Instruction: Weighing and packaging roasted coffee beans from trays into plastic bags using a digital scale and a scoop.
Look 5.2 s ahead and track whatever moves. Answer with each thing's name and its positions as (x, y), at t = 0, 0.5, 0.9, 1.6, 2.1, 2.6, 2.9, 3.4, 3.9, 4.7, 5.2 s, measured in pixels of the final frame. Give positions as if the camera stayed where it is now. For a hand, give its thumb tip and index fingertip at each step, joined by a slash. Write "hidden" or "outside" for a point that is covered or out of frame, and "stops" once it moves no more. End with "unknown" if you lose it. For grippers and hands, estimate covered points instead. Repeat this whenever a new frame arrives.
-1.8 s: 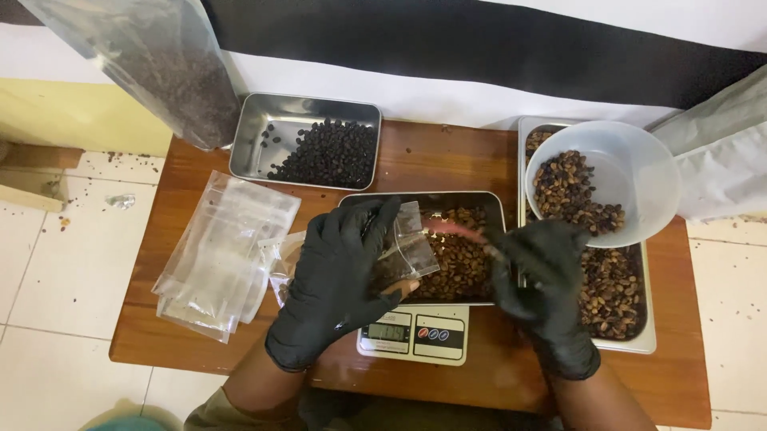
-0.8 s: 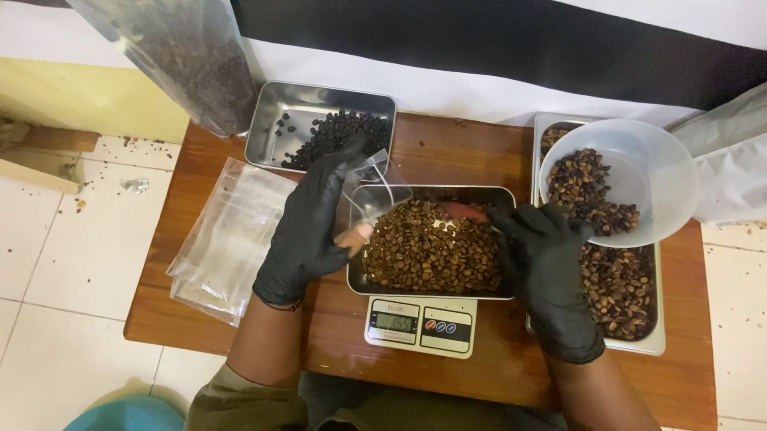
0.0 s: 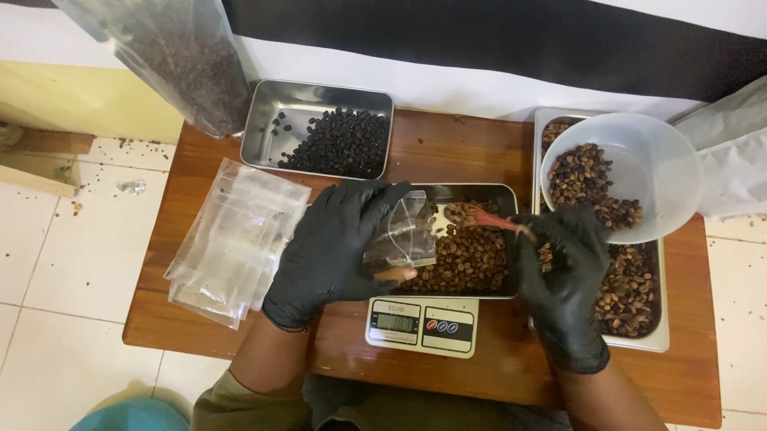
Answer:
clear zip bag with coffee beans: (391, 237) (390, 234) (390, 235) (394, 237) (395, 237) (395, 236) (396, 236) (397, 234) (374, 217) (337, 185) (370, 209)
small red scoop: (489, 220) (481, 211) (473, 249) (448, 244) (473, 227) (470, 239) (478, 238) (463, 225) (483, 215) (479, 204) (465, 241)
left hand: (413, 280)/(410, 182) (412, 283)/(405, 181) (412, 285)/(407, 183) (422, 284)/(412, 186) (423, 285)/(411, 185) (429, 281)/(409, 184) (424, 283)/(412, 185) (424, 281)/(408, 183) (400, 259)/(370, 166) (374, 226)/(357, 153) (387, 267)/(375, 158)
right hand: (516, 230)/(514, 228) (510, 232)/(495, 217) (492, 259)/(488, 239) (512, 237)/(509, 221) (504, 238)/(493, 223) (495, 249)/(489, 231) (511, 239)/(507, 227) (504, 247)/(498, 231) (514, 241)/(501, 213) (514, 233)/(499, 210) (494, 245)/(491, 239)

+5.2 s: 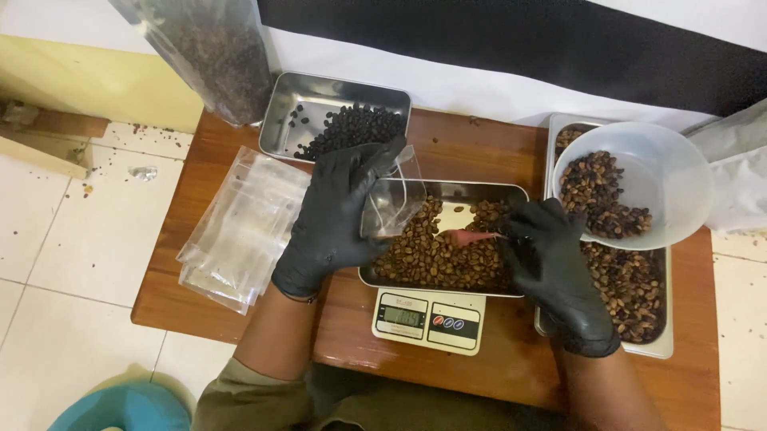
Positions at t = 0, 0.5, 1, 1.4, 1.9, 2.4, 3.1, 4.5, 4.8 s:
clear zip bag with coffee beans: (385, 200) (403, 230) (408, 227) (409, 229) (410, 234) (416, 235) (412, 228) stops
small red scoop: (475, 237) (503, 226) (504, 206) (474, 232) (489, 236) (449, 240) (485, 229) (481, 215) (481, 247)
left hand: (398, 258)/(393, 150) (409, 277)/(419, 175) (411, 275)/(416, 173) (418, 280)/(422, 177) (428, 285)/(429, 183) (432, 279)/(434, 179) (428, 273)/(423, 178) (418, 278)/(418, 175) (418, 272)/(418, 173)
right hand: (504, 242)/(500, 236) (538, 223)/(535, 220) (537, 223)/(529, 207) (507, 232)/(498, 226) (521, 229)/(517, 221) (489, 254)/(479, 242) (519, 241)/(507, 223) (516, 235)/(504, 223) (502, 248)/(499, 240)

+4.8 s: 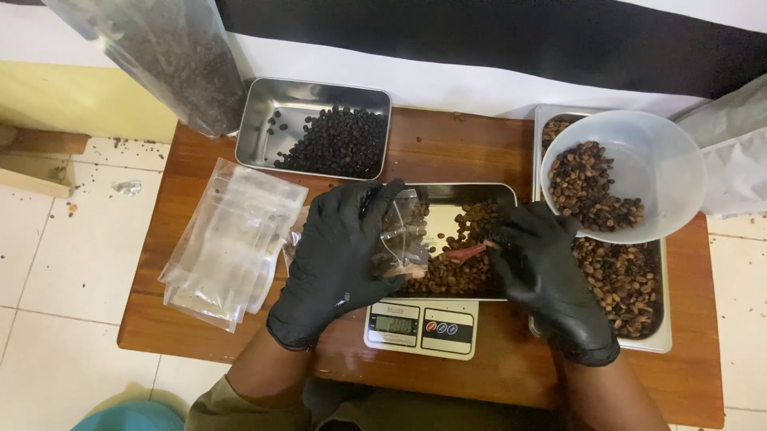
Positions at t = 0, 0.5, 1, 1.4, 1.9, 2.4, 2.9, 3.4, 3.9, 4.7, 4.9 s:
clear zip bag with coffee beans: (393, 236) (393, 237) (395, 237) (394, 238) (394, 239) (395, 239) (320, 188) (345, 201) (361, 208) (364, 210) (376, 218)
small red scoop: (470, 251) (475, 231) (480, 209) (458, 259) (483, 231) (452, 230) (476, 218) (483, 211) (483, 207) (479, 228) (469, 245)
left hand: (407, 281)/(399, 181) (408, 280)/(400, 183) (405, 280)/(401, 183) (406, 282)/(398, 183) (406, 278)/(399, 184) (410, 282)/(402, 184) (368, 216)/(311, 129) (380, 238)/(329, 142) (396, 242)/(360, 154) (402, 244)/(351, 149) (410, 263)/(374, 163)
right hand: (491, 251)/(487, 244) (508, 239)/(504, 231) (511, 239)/(500, 217) (482, 260)/(478, 250) (512, 233)/(512, 227) (495, 250)/(490, 238) (513, 228)/(518, 222) (513, 235)/(500, 216) (519, 233)/(504, 207) (511, 232)/(500, 204) (497, 253)/(487, 231)

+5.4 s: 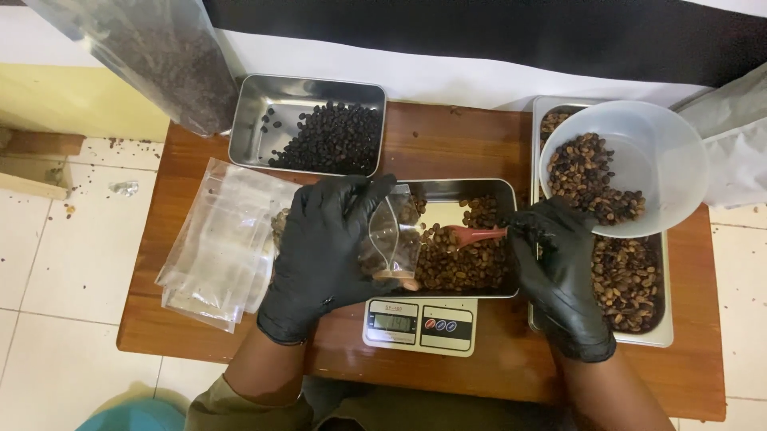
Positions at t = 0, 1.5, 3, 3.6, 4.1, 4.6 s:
small red scoop: (477, 235) (481, 232) (472, 241) (456, 227) (485, 253) (454, 267)
right hand: (517, 231)/(505, 226) (524, 232)/(509, 224) (515, 236)/(503, 235) (513, 247)/(499, 237) (511, 249)/(497, 247) (498, 256)/(481, 264)

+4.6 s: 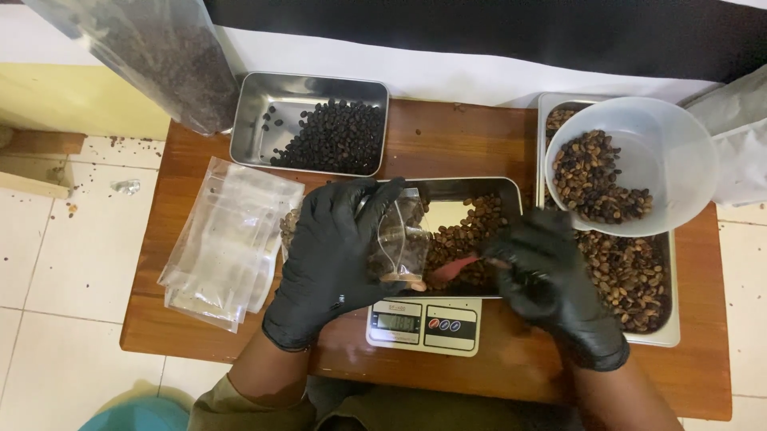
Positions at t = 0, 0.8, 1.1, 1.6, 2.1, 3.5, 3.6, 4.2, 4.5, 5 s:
clear zip bag with coffee beans: (391, 238) (391, 238) (390, 238) (392, 239) (394, 240) (358, 216) (377, 224) (393, 234) stops
small red scoop: (458, 266) (461, 233) (483, 213) (467, 257) (495, 228) (471, 251) (478, 246) (428, 245) (492, 200) (466, 258)
left hand: (419, 285)/(398, 179) (422, 287)/(399, 181) (423, 288)/(401, 180) (420, 285)/(401, 182) (425, 287)/(405, 182) (399, 247)/(341, 159) (408, 268)/(360, 169) (416, 278)/(397, 174) (407, 269)/(393, 172) (404, 272)/(392, 173)
right hand: (502, 255)/(486, 264) (505, 250)/(485, 230) (517, 230)/(504, 206) (494, 252)/(496, 254) (534, 226)/(519, 227) (500, 248)/(488, 242) (510, 239)/(500, 236) (483, 260)/(474, 251) (519, 219)/(508, 195) (493, 261)/(483, 250)

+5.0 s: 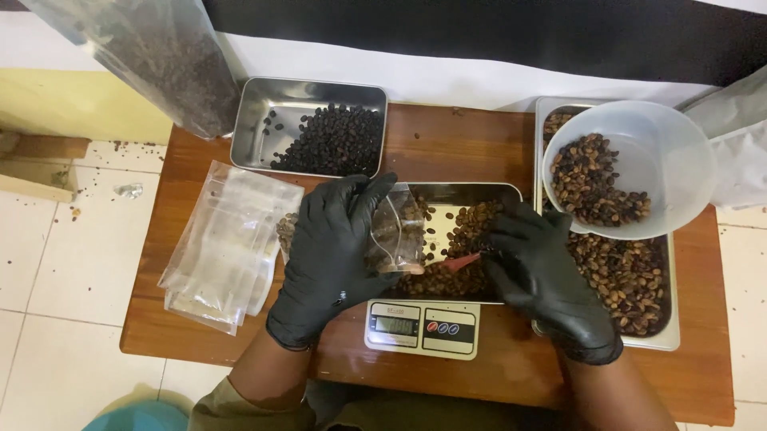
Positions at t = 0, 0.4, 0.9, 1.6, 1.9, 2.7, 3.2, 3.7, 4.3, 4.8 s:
clear zip bag with coffee beans: (387, 232) (391, 234) (391, 236) (387, 229) (390, 233) (391, 238) (305, 195) (308, 186) (326, 176) (322, 174)
small red scoop: (464, 260) (489, 231) (479, 222) (461, 267) (472, 256) (490, 212) stops
left hand: (402, 274)/(390, 176) (411, 279)/(397, 180) (411, 276)/(396, 178) (400, 269)/(390, 174) (408, 271)/(394, 176) (412, 277)/(398, 181) (301, 196)/(284, 119) (326, 180)/(303, 138) (334, 187)/(331, 157) (333, 189)/(319, 167)
right hand: (491, 263)/(481, 252) (532, 228)/(517, 223) (522, 235)/(510, 228) (488, 271)/(477, 264) (503, 248)/(493, 246) (539, 229)/(530, 217) (537, 226)/(528, 214) (520, 238)/(529, 206) (526, 241)/(526, 212) (526, 235)/(526, 204)

